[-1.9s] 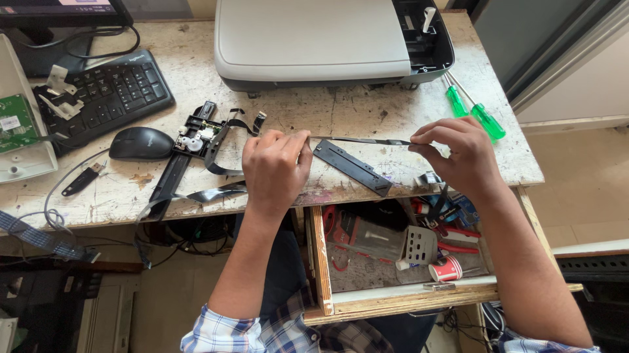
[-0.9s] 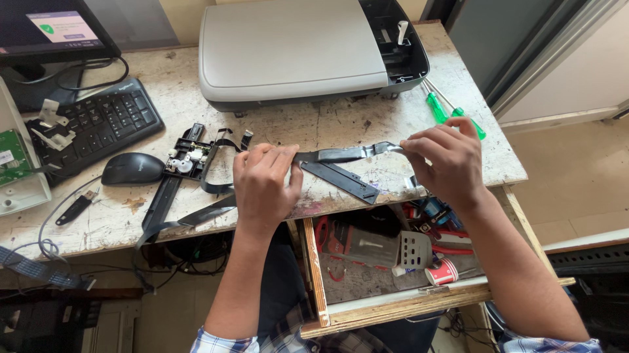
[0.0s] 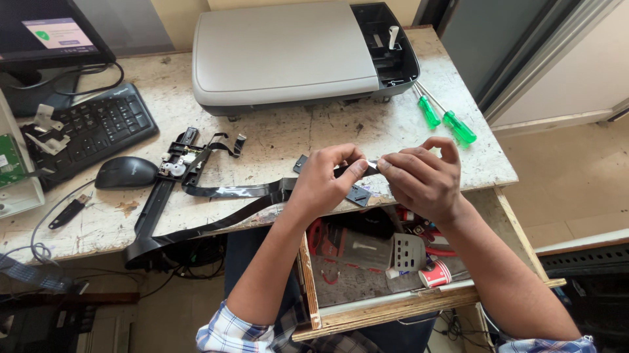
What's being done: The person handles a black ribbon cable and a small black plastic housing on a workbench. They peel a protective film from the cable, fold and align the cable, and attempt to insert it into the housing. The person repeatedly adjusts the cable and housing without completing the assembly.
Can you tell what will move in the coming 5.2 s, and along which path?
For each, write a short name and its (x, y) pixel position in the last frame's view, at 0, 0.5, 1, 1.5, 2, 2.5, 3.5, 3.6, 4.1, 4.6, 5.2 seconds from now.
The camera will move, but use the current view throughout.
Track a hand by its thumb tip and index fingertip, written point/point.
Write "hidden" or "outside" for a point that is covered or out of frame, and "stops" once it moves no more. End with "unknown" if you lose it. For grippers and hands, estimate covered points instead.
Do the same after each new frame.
black ribbon cable with fine stripes: (258, 205) (260, 204) (268, 201) (286, 203) (285, 207) (281, 208) (278, 212) (277, 212) (280, 211) stops
glossy black ribbon cable with folded ends: (251, 191) (257, 184) (255, 184) (262, 182) (265, 183) (260, 183) stops
left hand: (365, 163)/(362, 168) (361, 161)/(360, 165) (363, 162)/(361, 162) (364, 162)/(360, 162) (364, 163)/(362, 160) (358, 157)/(357, 159) (356, 158)/(356, 161) (357, 158)/(357, 160) (359, 154)/(357, 157) stops
right hand: (385, 165)/(380, 166) (375, 164)/(375, 165) (365, 173)/(370, 162) (366, 169)/(371, 163) (363, 174)/(362, 147) (379, 168)/(370, 141) (370, 169)/(371, 150) (368, 166)/(370, 156) (368, 167)/(362, 162) (363, 162)/(360, 170) (371, 158)/(369, 178)

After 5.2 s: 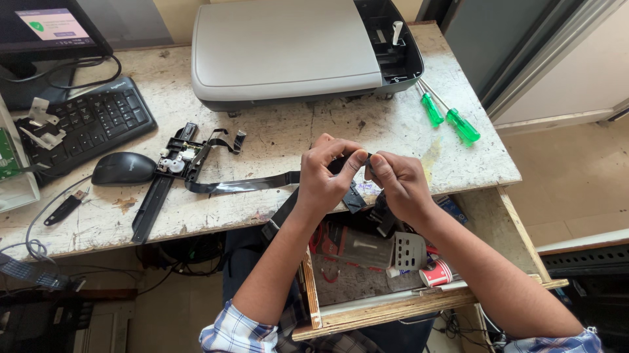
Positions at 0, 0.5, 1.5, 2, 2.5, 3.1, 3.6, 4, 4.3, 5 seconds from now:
left hand: (365, 154)/(361, 152) (365, 155)/(363, 154) (374, 164)/(372, 158) (371, 165)/(367, 162) (369, 163)/(366, 160) (368, 161)/(364, 161) (327, 136)/(331, 141) (325, 144)/(331, 139) (324, 150)/(332, 142) (325, 145)/(331, 135)
right hand: (375, 157)/(372, 178) (376, 159)/(382, 182) (377, 169)/(388, 174) (378, 162)/(377, 159) (375, 163)/(378, 160) (373, 167)/(377, 163) (383, 162)/(376, 144) (388, 156)/(392, 131) (392, 152)/(404, 136) (401, 141)/(411, 130)

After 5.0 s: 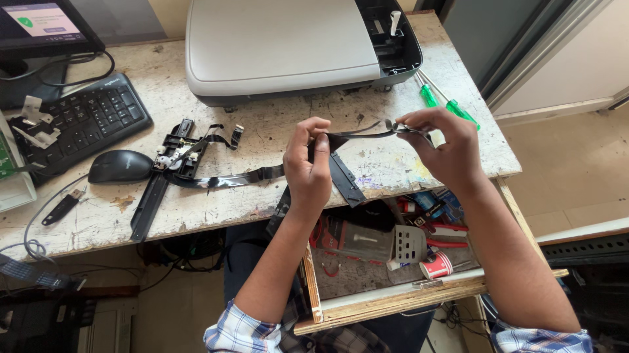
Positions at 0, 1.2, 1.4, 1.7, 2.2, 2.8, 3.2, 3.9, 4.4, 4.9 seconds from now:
black ribbon cable with fine stripes: (282, 206) (365, 151) (366, 163) (357, 182) (371, 188) (343, 218) (365, 168) (388, 158) (371, 140) (370, 141)
glossy black ribbon cable with folded ends: (260, 175) (251, 186) (251, 186) (251, 186) (251, 186) (251, 186) (251, 186) (39, 62) (56, 78) (102, 128)
left hand: (322, 139)/(327, 128) (338, 155)/(334, 122) (353, 221)/(340, 185) (319, 223)/(316, 189) (264, 238)/(275, 218) (325, 237)/(325, 218) (297, 190)/(280, 156) (14, 63)/(3, 48) (33, 57)/(29, 55) (247, 140)/(247, 136)
right hand: (400, 133)/(409, 121) (441, 120)/(436, 120) (454, 111)/(452, 108) (461, 105)/(455, 102) (526, 133)/(501, 124) (355, 215)/(349, 205) (388, 170)/(379, 174) (408, 151)/(397, 149) (400, 150)/(387, 146) (394, 155)/(395, 152)

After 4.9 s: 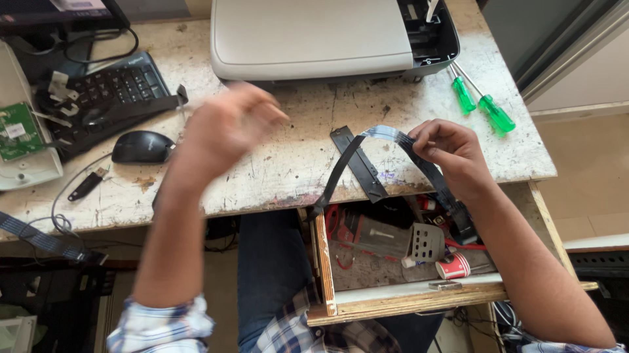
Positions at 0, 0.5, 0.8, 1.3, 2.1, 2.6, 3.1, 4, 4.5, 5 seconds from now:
black ribbon cable with fine stripes: (395, 135) (401, 193) (399, 232) (411, 185) (455, 164) (432, 168) (426, 144) (433, 132) stops
flat black plastic housing: (358, 164) (358, 164) (358, 164) (358, 164) (358, 164) (358, 164) (356, 156) (359, 145) (356, 142) (354, 144)
left hand: (270, 128)/(269, 123) (374, 159)/(382, 151) (383, 166)/(398, 152) (349, 175)/(363, 160) (345, 173)/(357, 152) (349, 174)/(353, 161) (352, 182)/(355, 165) (367, 210)/(366, 184) stops
right hand: (419, 151)/(421, 148) (420, 180)/(407, 158) (424, 236)/(387, 191) (416, 203)/(407, 187) (518, 98)/(517, 102) (457, 131)/(436, 128) (392, 208)/(373, 188) (392, 189)/(381, 175) (397, 201)/(383, 189) (394, 190)/(392, 185)

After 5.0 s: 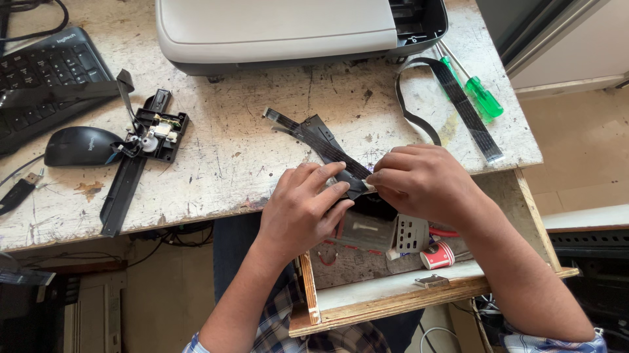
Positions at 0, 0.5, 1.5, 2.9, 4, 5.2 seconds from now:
black ribbon cable with fine stripes: (418, 122) (412, 122) (410, 113) (396, 110) (366, 128) (368, 129)
left hand: (348, 205)/(345, 185) (345, 206)/(343, 185) (346, 205)/(343, 186) (346, 206)/(343, 185) (350, 206)/(342, 177) (349, 204)/(339, 168)
right hand: (378, 188)/(376, 183) (376, 195)/(357, 182) (381, 186)/(372, 181) (384, 189)/(371, 182) (372, 195)/(375, 188) (380, 199)/(386, 191)

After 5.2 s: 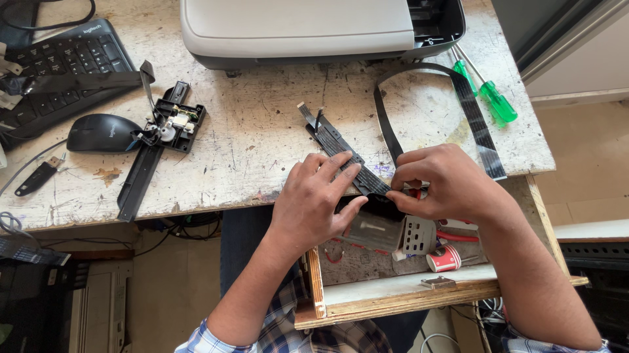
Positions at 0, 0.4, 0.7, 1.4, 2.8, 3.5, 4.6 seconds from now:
black ribbon cable with fine stripes: (385, 127) (402, 116) (417, 114) (423, 115) (423, 116) (421, 117) (414, 117)
left hand: (362, 201)/(354, 165) (365, 203)/(362, 160) (360, 195)/(358, 158) (360, 201)/(363, 179) (369, 197)/(345, 172) (371, 196)/(362, 178) (368, 193)/(354, 178)
right hand: (393, 197)/(399, 190) (390, 182)/(391, 178) (385, 180)/(381, 175) (386, 183)/(375, 175) (372, 177)/(371, 168) (378, 177)/(369, 169) (392, 179)/(373, 173)

